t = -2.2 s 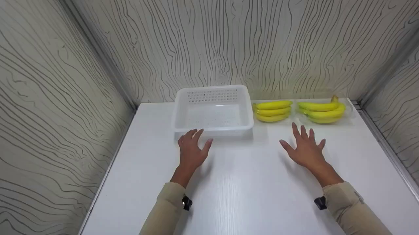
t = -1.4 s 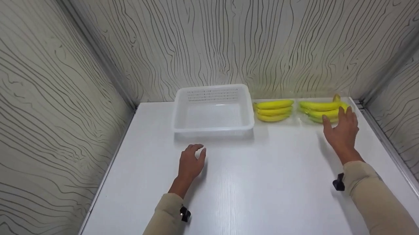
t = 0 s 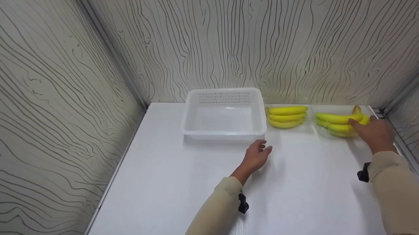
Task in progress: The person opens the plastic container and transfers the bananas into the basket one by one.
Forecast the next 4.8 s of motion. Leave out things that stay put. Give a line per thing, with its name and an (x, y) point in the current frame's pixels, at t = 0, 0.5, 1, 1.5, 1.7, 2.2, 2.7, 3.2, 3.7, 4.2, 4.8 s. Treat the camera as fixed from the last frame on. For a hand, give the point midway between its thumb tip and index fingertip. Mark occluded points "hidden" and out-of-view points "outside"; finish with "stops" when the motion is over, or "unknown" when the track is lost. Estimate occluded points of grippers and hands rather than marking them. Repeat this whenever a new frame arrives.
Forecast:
clear plastic clamshell container: (342, 121) (348, 130) (346, 144) (337, 157) (328, 161) (322, 163) (313, 164) (302, 167) (288, 172) (274, 175) (268, 175)
bunch of yellow bananas: (342, 124) (348, 134) (346, 148) (337, 162) (329, 165) (322, 167) (314, 169) (303, 172) (290, 177) (276, 181) (270, 181)
left hand: (274, 150) (276, 152) (292, 155) (300, 159) (301, 161) (299, 161) (292, 163) (280, 164) (267, 169) (253, 173) (247, 173)
right hand: (367, 124) (372, 139) (373, 154) (362, 166) (355, 168) (354, 169) (342, 165) (329, 167) (315, 172) (301, 176) (294, 177)

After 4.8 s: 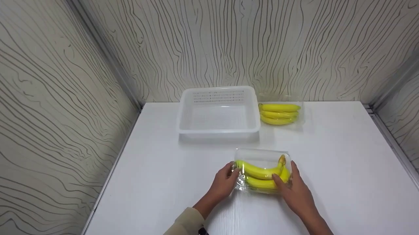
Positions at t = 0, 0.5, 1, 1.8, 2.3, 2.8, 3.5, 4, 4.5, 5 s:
bunch of yellow bananas: (264, 177) (267, 175) (268, 175) (270, 175) (271, 175) (270, 175) (271, 175) (271, 173) stops
left hand: (242, 170) (243, 168) (249, 163) (260, 172) (261, 172) unknown
right hand: (289, 172) (292, 178) (294, 181) stops

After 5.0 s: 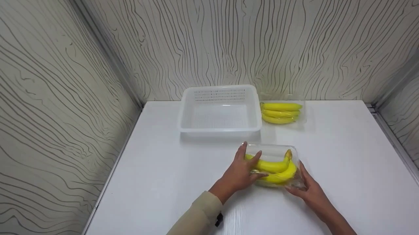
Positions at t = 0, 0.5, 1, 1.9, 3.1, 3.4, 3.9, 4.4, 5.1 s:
left hand: (269, 169) (269, 167) (269, 165) (270, 168) (270, 167) (270, 166) (270, 164) (271, 163) (270, 160)

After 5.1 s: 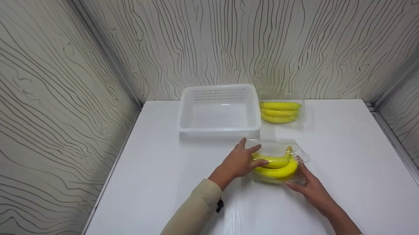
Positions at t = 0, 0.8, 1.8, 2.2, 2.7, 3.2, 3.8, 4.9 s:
left hand: (270, 160) (270, 159) (268, 148) (266, 139) (258, 125) (256, 120) (257, 122) (271, 162)

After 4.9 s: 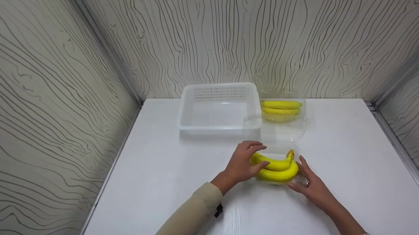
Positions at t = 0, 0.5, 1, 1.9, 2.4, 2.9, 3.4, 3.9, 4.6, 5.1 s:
bunch of yellow bananas: (274, 168) (273, 168) (274, 168) (273, 168) (274, 167) (275, 166) (275, 167) (269, 163) (260, 164) (245, 163)
left hand: (272, 161) (276, 167) (277, 171) (274, 175) (275, 176) (276, 175) (275, 175) (269, 172) (260, 173) (246, 172)

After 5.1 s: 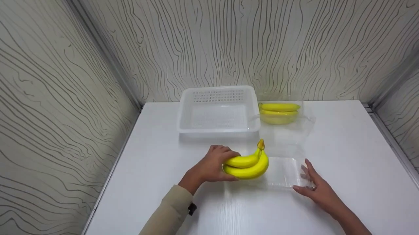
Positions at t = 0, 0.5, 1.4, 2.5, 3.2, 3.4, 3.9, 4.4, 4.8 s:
bunch of yellow bananas: (244, 165) (230, 162) (220, 131) (209, 108) (207, 115) stops
left hand: (245, 174) (230, 172) (221, 143) (212, 118) (211, 125) (211, 126) (211, 126) (209, 122) (209, 123)

